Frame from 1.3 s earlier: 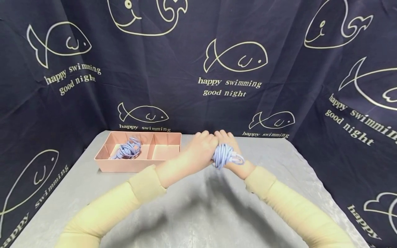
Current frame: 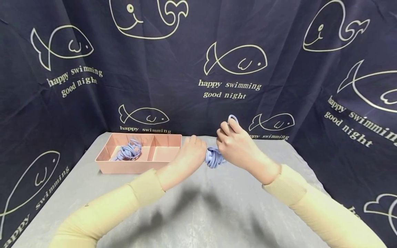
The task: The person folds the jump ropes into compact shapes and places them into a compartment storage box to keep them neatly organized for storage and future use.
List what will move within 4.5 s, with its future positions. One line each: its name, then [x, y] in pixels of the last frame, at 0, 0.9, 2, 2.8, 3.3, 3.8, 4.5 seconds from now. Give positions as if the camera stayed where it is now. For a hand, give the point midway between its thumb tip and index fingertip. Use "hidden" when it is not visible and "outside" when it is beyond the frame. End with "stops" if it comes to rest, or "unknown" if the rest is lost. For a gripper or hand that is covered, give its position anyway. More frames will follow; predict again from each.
light blue jump rope: [213, 157] [205, 138] [218, 157] [209, 150] stops
left hand: [204, 147] [196, 135] [213, 152] [203, 146] [201, 143] stops
right hand: [227, 139] [216, 156] [220, 173] [234, 147] [228, 147] [230, 145] [235, 145]

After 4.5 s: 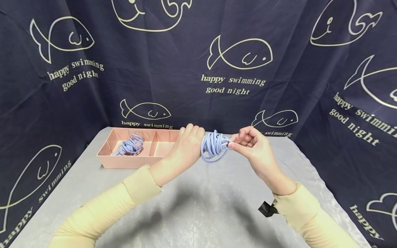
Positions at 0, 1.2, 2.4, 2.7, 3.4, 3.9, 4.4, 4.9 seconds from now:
left hand: [203, 138] [207, 142] [209, 147] [207, 145] [209, 140] [207, 140] stops

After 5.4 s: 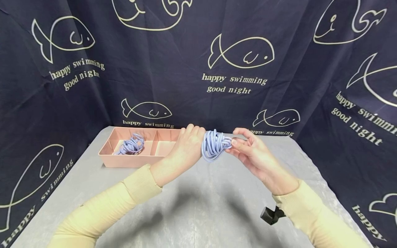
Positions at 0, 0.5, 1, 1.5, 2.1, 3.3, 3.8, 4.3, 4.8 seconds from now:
light blue jump rope: [212, 144] [212, 142] [209, 142] [209, 143] [207, 147] [172, 134] [172, 135] [174, 137] hidden
left hand: [204, 138] [205, 135] [200, 136] [197, 139] [196, 140] [164, 133] [164, 133] [167, 136] unknown
right hand: [236, 139] [232, 143] [243, 142] [253, 143] [241, 139] [252, 149] stops

